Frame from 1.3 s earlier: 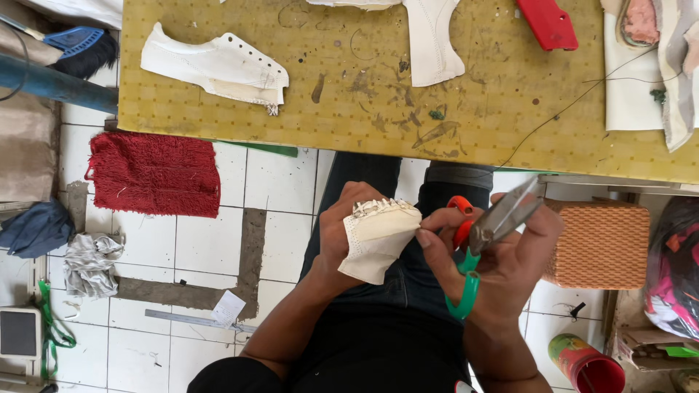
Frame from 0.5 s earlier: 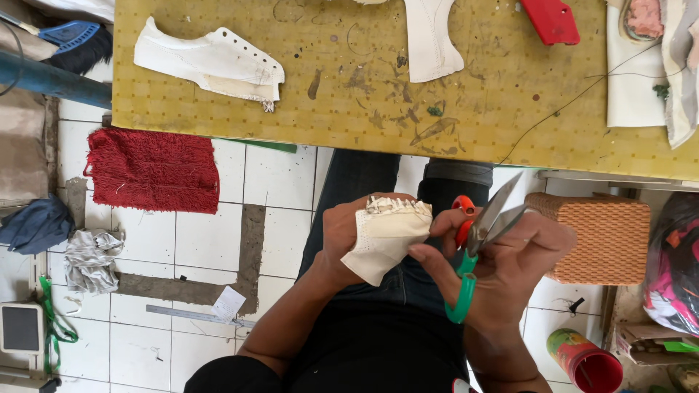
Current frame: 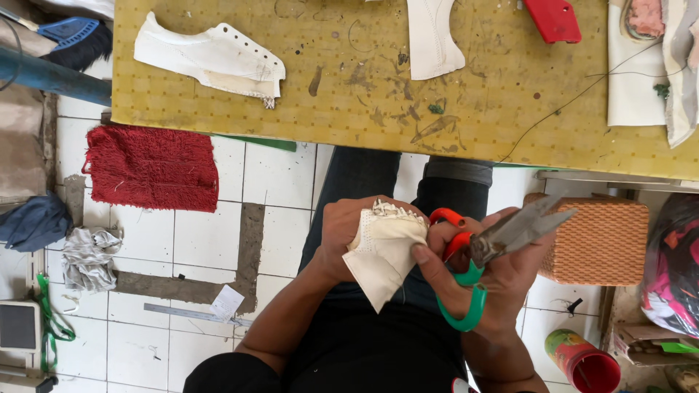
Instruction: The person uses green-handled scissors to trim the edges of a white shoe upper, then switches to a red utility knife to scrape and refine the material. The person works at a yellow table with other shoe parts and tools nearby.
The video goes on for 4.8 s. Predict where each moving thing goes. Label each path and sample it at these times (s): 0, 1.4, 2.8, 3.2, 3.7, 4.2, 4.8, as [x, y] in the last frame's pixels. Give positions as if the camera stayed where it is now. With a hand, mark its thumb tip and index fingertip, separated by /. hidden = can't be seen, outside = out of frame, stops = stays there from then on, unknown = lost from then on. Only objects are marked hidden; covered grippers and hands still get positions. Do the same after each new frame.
white shoe heel piece with frayed edge: [384, 249] [391, 235] [389, 228] [377, 220] [370, 227] [369, 224] [362, 226]
scissors with green and red handles: [483, 249] [492, 257] [478, 241] [491, 242] [474, 243] [479, 240] [474, 233]
left hand: [416, 244]/[417, 227] [411, 227]/[404, 218] [402, 216]/[407, 210] [400, 230]/[386, 199] [395, 246]/[393, 204] [399, 235]/[391, 200] [376, 231]/[368, 197]
right hand: [420, 247]/[499, 217] [419, 235]/[505, 231] [416, 239]/[471, 221] [416, 232]/[495, 220] [408, 246]/[495, 197] [409, 240]/[489, 215] [404, 244]/[473, 221]

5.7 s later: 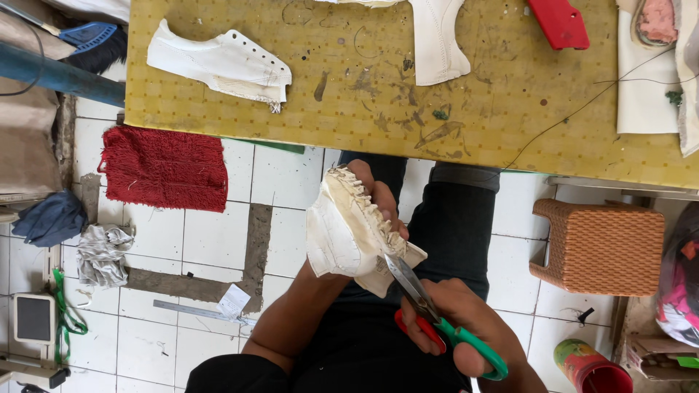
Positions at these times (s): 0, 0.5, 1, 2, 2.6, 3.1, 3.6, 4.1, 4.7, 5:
white shoe heel piece with frayed edge: [354, 227] [357, 237] [364, 247] [368, 249] [370, 246] [367, 251] [362, 251] [363, 254] [365, 264] [365, 266]
scissors with green and red handles: [424, 303] [428, 312] [427, 322] [431, 323] [434, 323] [441, 326] [441, 333] [441, 333] [440, 340] [441, 341]
left hand: [334, 220]/[363, 196] [341, 222]/[371, 202] [346, 234]/[374, 218] [342, 220]/[379, 221] [337, 207]/[384, 214] [345, 207]/[381, 219] [350, 237]/[378, 220] [349, 257]/[386, 224] [347, 279]/[382, 231] [348, 285]/[379, 240]
right hand: [465, 351]/[416, 336] [464, 355]/[415, 338] [472, 366]/[412, 352] [452, 349]/[418, 352] [466, 365]/[423, 359] [436, 339]/[429, 361] [475, 369]/[441, 380] [477, 373]/[442, 377] [498, 379]/[432, 383] [510, 377]/[429, 375]

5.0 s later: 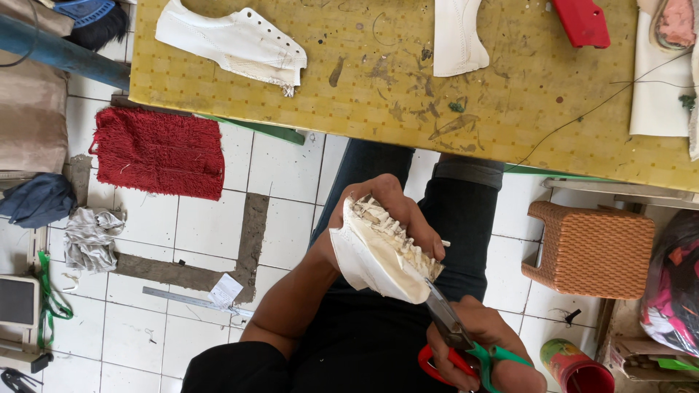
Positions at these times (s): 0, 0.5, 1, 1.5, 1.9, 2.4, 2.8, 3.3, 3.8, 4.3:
white shoe heel piece with frayed edge: [382, 251] [378, 242] [383, 235] [387, 231] [381, 229] [386, 239] [381, 240] [377, 236] [400, 216] [369, 220]
scissors with green and red handles: [453, 330] [449, 318] [463, 313] [462, 309] [449, 302] [456, 314] [451, 312] [448, 308] [486, 297] [471, 286]
left hand: [365, 270]/[396, 227] [380, 237]/[405, 220] [388, 228]/[397, 219] [358, 201]/[424, 214] [375, 200]/[428, 219] [386, 198]/[407, 231] [385, 206]/[407, 232] [387, 191]/[404, 215] [388, 193]/[415, 181] [346, 178]/[388, 196]
right hand: [530, 364]/[437, 363] [491, 355]/[443, 363] [533, 337]/[452, 346] [543, 335]/[445, 336] [480, 347]/[432, 331] [531, 356]/[439, 344] [536, 352]/[436, 344] [503, 349]/[433, 338] [469, 342]/[459, 315] [510, 329]/[452, 311]

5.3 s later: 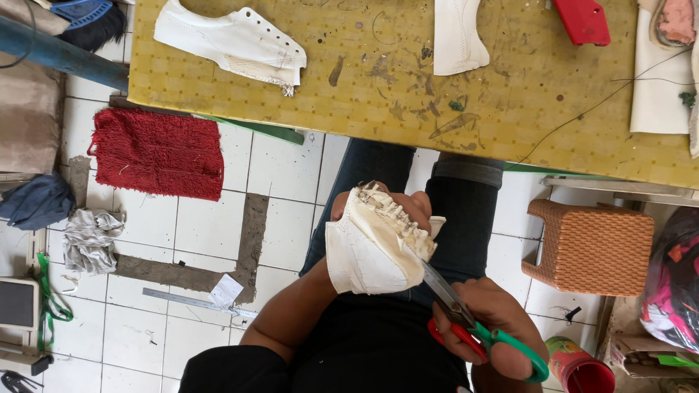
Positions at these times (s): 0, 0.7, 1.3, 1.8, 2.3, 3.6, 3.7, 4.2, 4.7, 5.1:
white shoe heel piece with frayed edge: [377, 242] [380, 232] [374, 241] [379, 237] [364, 193] [441, 189] [444, 190] [437, 198] [430, 206] [403, 216]
scissors with green and red handles: [459, 310] [454, 303] [451, 305] [448, 305] [464, 305] [526, 193] [544, 183] [535, 187] [527, 175] [515, 180]
left hand: [343, 218]/[371, 223] [364, 199]/[417, 218] [355, 213]/[383, 225] [360, 192]/[397, 214] [337, 151]/[368, 144] [445, 230]/[443, 202] [445, 236]/[444, 210] [436, 243]/[435, 220] [424, 261]/[433, 213] [393, 226]/[413, 205]
right hand: [505, 353]/[444, 339] [499, 341]/[446, 338] [505, 342]/[447, 341] [491, 343]/[446, 345] [442, 337]/[452, 293] [439, 223]/[507, 183] [452, 218]/[512, 180] [448, 227]/[506, 182] [446, 218]/[495, 179] [452, 218]/[484, 173]

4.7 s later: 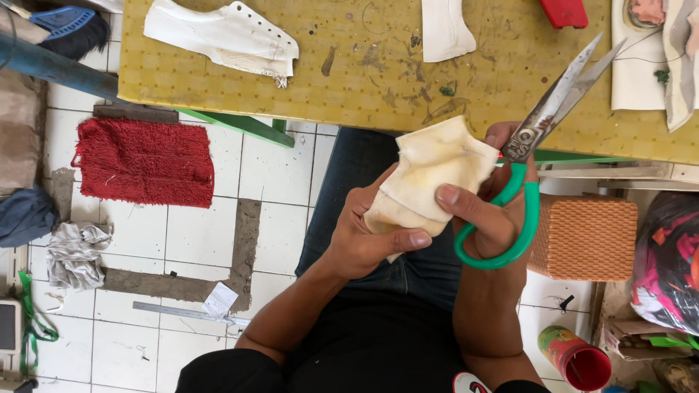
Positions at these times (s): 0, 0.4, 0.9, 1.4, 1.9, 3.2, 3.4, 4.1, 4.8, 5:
white shoe heel piece with frayed edge: [429, 181] [402, 193] [399, 184] [374, 179] [382, 163] [439, 139] [444, 140] [445, 136] [433, 139] [409, 121]
scissors with green and red handles: [521, 143] [510, 148] [533, 175] [477, 225] [472, 215] [561, 145] [560, 146] [592, 126] [591, 94] [509, 188]
left hand: [426, 235]/[432, 189] [393, 203]/[411, 183] [408, 225]/[413, 186] [383, 210]/[376, 154] [402, 197]/[387, 156] [465, 165]/[438, 169] [463, 162]/[462, 151] [458, 162]/[459, 149] [445, 153]/[445, 144] [415, 130]/[418, 121]
right hand: [445, 191]/[490, 151] [452, 188]/[479, 146] [436, 208]/[490, 166] [429, 234]/[477, 191] [435, 227]/[473, 180] [466, 151]/[494, 145] [475, 144]/[540, 130] [480, 150]/[554, 113] [526, 126]/[568, 95] [473, 229]/[494, 172]

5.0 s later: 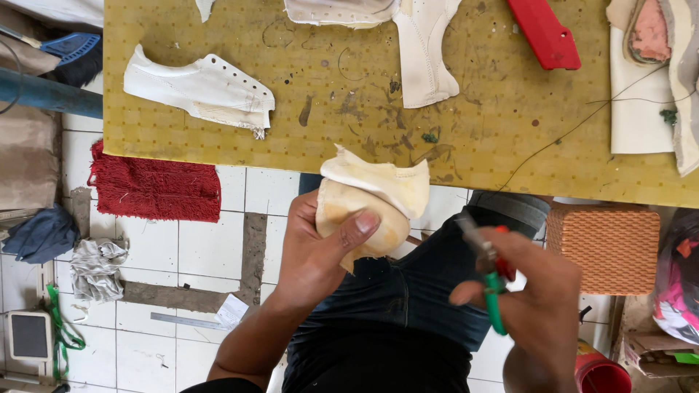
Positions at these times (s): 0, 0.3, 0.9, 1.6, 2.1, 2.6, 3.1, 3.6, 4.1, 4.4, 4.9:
white shoe heel piece with frayed edge: [370, 204] [374, 203] [386, 211] [392, 209] [389, 213] [392, 214] [392, 214] [396, 218] [392, 217] [395, 220] [397, 222]
scissors with green and red handles: [487, 259] [458, 266] [467, 275] [470, 278] [468, 287] [467, 289] [471, 291] [473, 297] [470, 293] [472, 299] [470, 299]
left hand: [373, 219]/[383, 199] [381, 224]/[387, 207] [395, 244]/[394, 207] [403, 242]/[404, 206] [413, 249]/[408, 230] [416, 250]/[412, 233] [415, 252]/[412, 232] [417, 258]/[416, 237] [416, 259]/[414, 233] [415, 265]/[413, 243] [411, 267]/[410, 241]
right hand: [448, 302]/[472, 238] [420, 307]/[449, 256] [434, 316]/[456, 260] [440, 322]/[460, 265] [475, 336]/[447, 289] [468, 336]/[444, 287] [460, 336]/[452, 292] [495, 341]/[453, 318] [462, 340]/[456, 302] [483, 342]/[457, 319] [483, 345]/[452, 312]

